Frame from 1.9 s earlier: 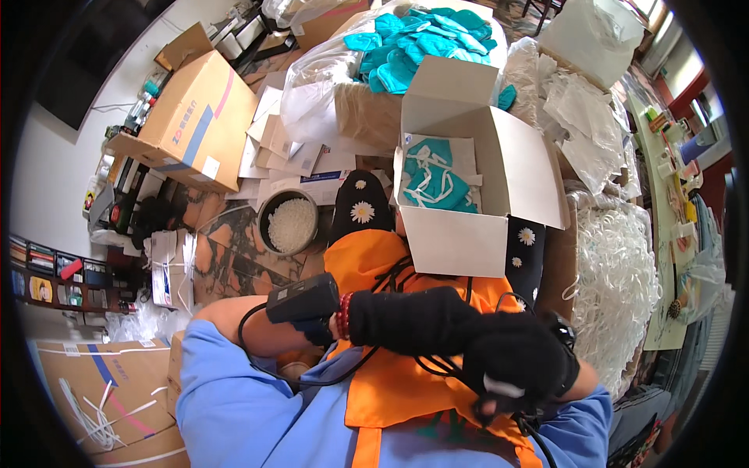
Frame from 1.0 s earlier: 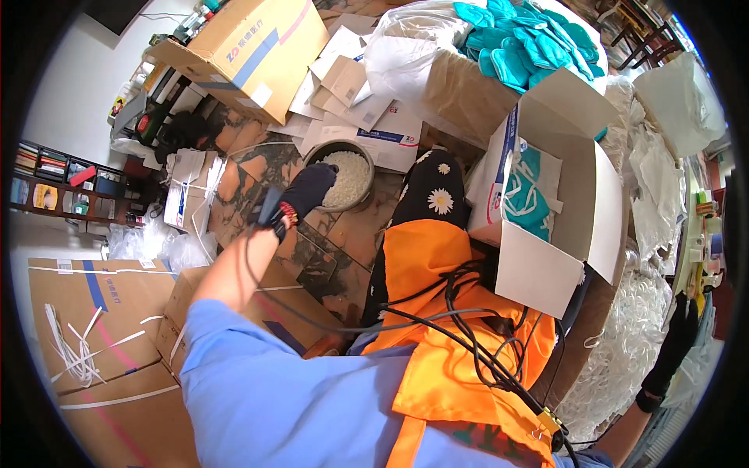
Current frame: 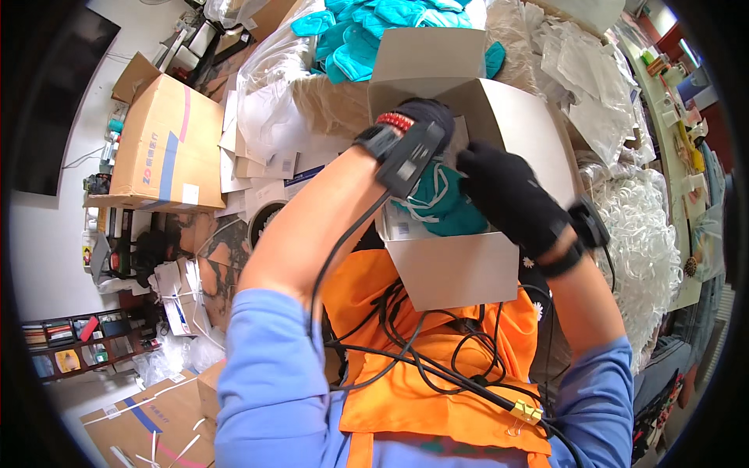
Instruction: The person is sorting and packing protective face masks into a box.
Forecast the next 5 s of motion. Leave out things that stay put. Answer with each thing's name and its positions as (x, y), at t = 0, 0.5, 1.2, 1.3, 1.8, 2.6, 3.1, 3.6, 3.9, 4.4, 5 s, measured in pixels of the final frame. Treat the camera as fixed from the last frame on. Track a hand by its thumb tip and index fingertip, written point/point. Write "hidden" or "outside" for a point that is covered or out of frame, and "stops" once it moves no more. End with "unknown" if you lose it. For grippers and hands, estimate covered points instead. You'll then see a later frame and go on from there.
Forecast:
stack of teal face masks: (442, 201) (443, 211) (508, 147) (508, 148) (516, 126) (483, 169) (483, 177) (474, 137) (466, 130) (465, 136) (467, 175)
left hand: (431, 135)/(437, 132) (412, 143)/(404, 133) (439, 182)/(434, 175) (440, 191)/(437, 181) (451, 216)/(462, 187) (460, 159)/(456, 138) (467, 142)/(466, 112) (462, 148)/(463, 137) (451, 142)/(457, 132) (453, 147)/(461, 135) (493, 223)/(491, 216)
right hand: (469, 181)/(469, 170) (433, 184)/(429, 179) (530, 178)/(540, 167) (537, 176)/(547, 167) (565, 146)/(570, 140) (535, 148)/(529, 146) (514, 183)/(507, 171) (517, 172)/(506, 162) (484, 184)/(483, 172) (498, 191)/(489, 158) (535, 185)/(542, 157)

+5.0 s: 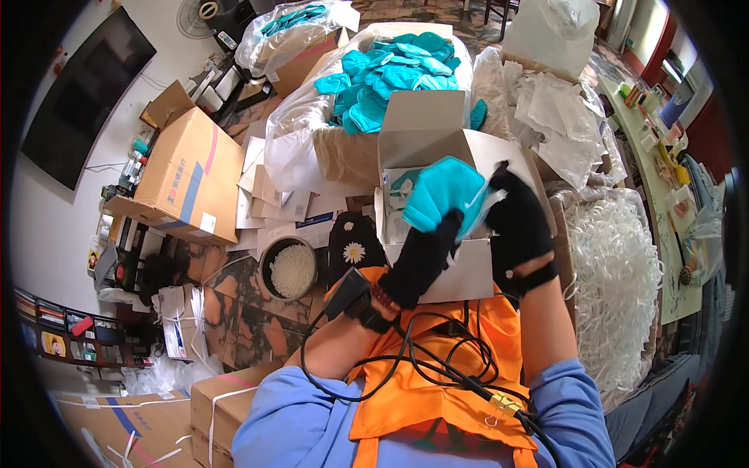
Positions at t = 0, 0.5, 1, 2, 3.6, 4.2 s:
stack of teal face masks: (446, 195) (496, 190) (451, 174) (460, 214) hidden hidden
bunch of white elastic straps: (482, 211) (441, 278) (457, 251) (586, 188) (506, 204) (501, 205)
left hand: (466, 226)/(466, 225) (470, 210)/(486, 211) (452, 184)/(454, 182) (444, 220)/(450, 212) (489, 222)/(493, 233) (490, 231)/(494, 240)
right hand: (504, 203)/(507, 180) (494, 204)/(470, 189) (489, 182)/(478, 181) (592, 165)/(588, 168) (544, 150)/(530, 165) (539, 148)/(526, 162)

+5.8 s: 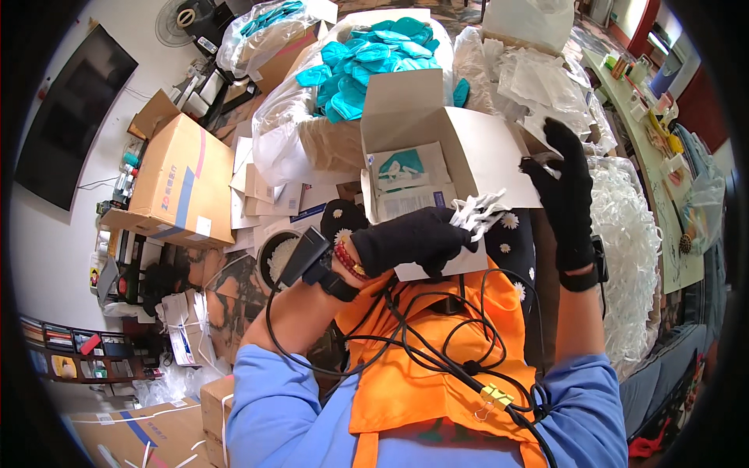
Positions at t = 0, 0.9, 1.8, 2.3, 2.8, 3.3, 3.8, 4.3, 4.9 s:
bunch of white elastic straps: (477, 214) (469, 269) (458, 260) (457, 259) (451, 265) (461, 261) (514, 208) (460, 223) (467, 241)
left hand: (468, 235)/(466, 249) (463, 269)/(462, 274) (458, 262)/(459, 260) (451, 258)/(452, 256) (445, 247)/(451, 242) (421, 221)/(428, 219) (443, 236)/(448, 230) (435, 231)/(442, 217) (468, 246)/(468, 249)
right hand: (526, 166)/(549, 124) (466, 278)/(458, 287) (467, 260)/(461, 277) (467, 262)/(456, 273) (464, 277)/(457, 273) (475, 274)/(469, 275) (518, 216)/(517, 189) (463, 238)/(456, 225) (474, 241)/(468, 228)

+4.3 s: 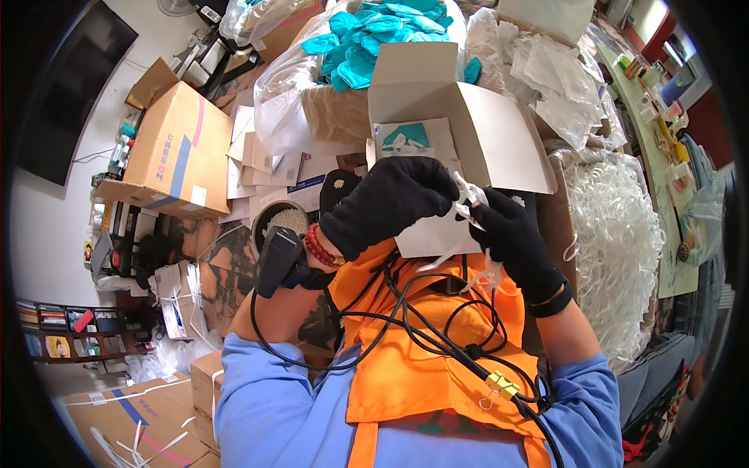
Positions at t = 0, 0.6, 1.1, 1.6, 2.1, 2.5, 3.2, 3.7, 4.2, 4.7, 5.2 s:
bunch of white elastic straps: (470, 201) (476, 221) (472, 235) (484, 237) (490, 230) (487, 233) (477, 223) (477, 264) (464, 352) hidden hidden
left hand: (444, 208)/(452, 193) (477, 226)/(475, 229) (466, 241)/(474, 232) (474, 228)/(469, 235) (473, 253)/(489, 223) (478, 245)/(495, 217) (466, 233)/(464, 224) (462, 273)/(461, 280) (443, 357)/(432, 346) (280, 247)/(283, 237) (292, 191)/(287, 188)
right hand: (472, 217)/(465, 203) (482, 221)/(477, 207) (478, 231)/(476, 220) (487, 222)/(485, 215) (491, 203)/(488, 195) (487, 204)/(490, 188) (479, 228)/(482, 164) (478, 272)/(464, 275) (522, 408)/(515, 392) (657, 212)/(657, 198) (660, 232)/(669, 223)

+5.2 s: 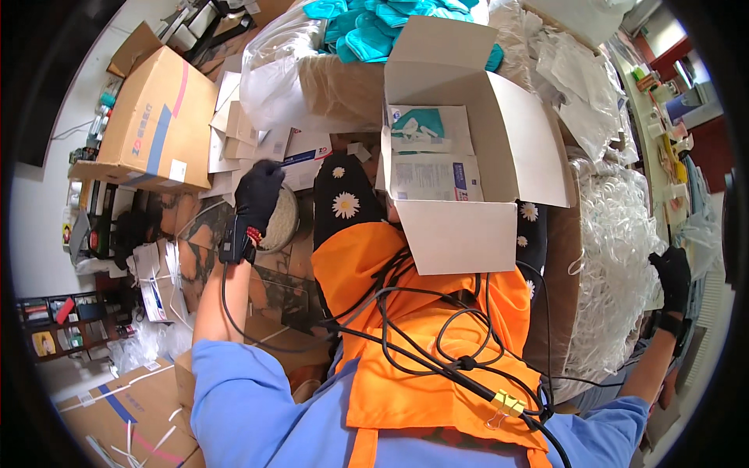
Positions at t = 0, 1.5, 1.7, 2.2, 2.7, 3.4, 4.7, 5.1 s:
stack of wrapped mask packets: (435, 179) (449, 169) (438, 177) (434, 168) (436, 171) (443, 179) (429, 169) (444, 172)
left hand: (282, 174)/(276, 170) (418, 157)/(426, 144) (417, 168)/(423, 149) (416, 151)/(417, 132) (421, 143)/(417, 138) (448, 143)/(437, 143) (413, 135)/(415, 125) (438, 148)/(433, 142)
right hand: (659, 259)/(668, 251) (483, 198)/(490, 181) (470, 175)/(471, 157) (467, 163)/(473, 159) (455, 149)/(457, 146) (454, 157)/(453, 154) (448, 184)/(454, 146) (448, 156)/(458, 149)

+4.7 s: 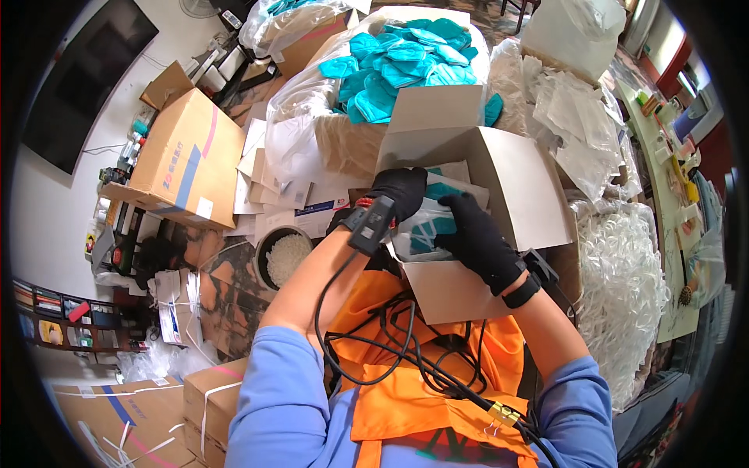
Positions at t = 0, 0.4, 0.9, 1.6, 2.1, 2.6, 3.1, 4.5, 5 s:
stack of wrapped mask packets: (427, 222) (440, 225) (438, 238) (453, 235) (443, 225) (433, 240) (445, 240) (446, 219) (450, 231)
left hand: (414, 191)/(416, 181) (433, 203)/(430, 197) (444, 198)/(439, 195) (422, 165)/(420, 163) (443, 184)/(440, 182) (439, 201)/(433, 198) (430, 189)/(423, 188) (434, 178)/(435, 156) (454, 188)/(462, 173)
right hand: (442, 237)/(446, 201) (443, 210)/(453, 202) (451, 205)/(448, 202) (433, 262)/(439, 256) (444, 198)/(450, 196) (447, 221)/(448, 220) (441, 276)/(443, 271) (471, 198)/(470, 187) (472, 201)/(468, 195)

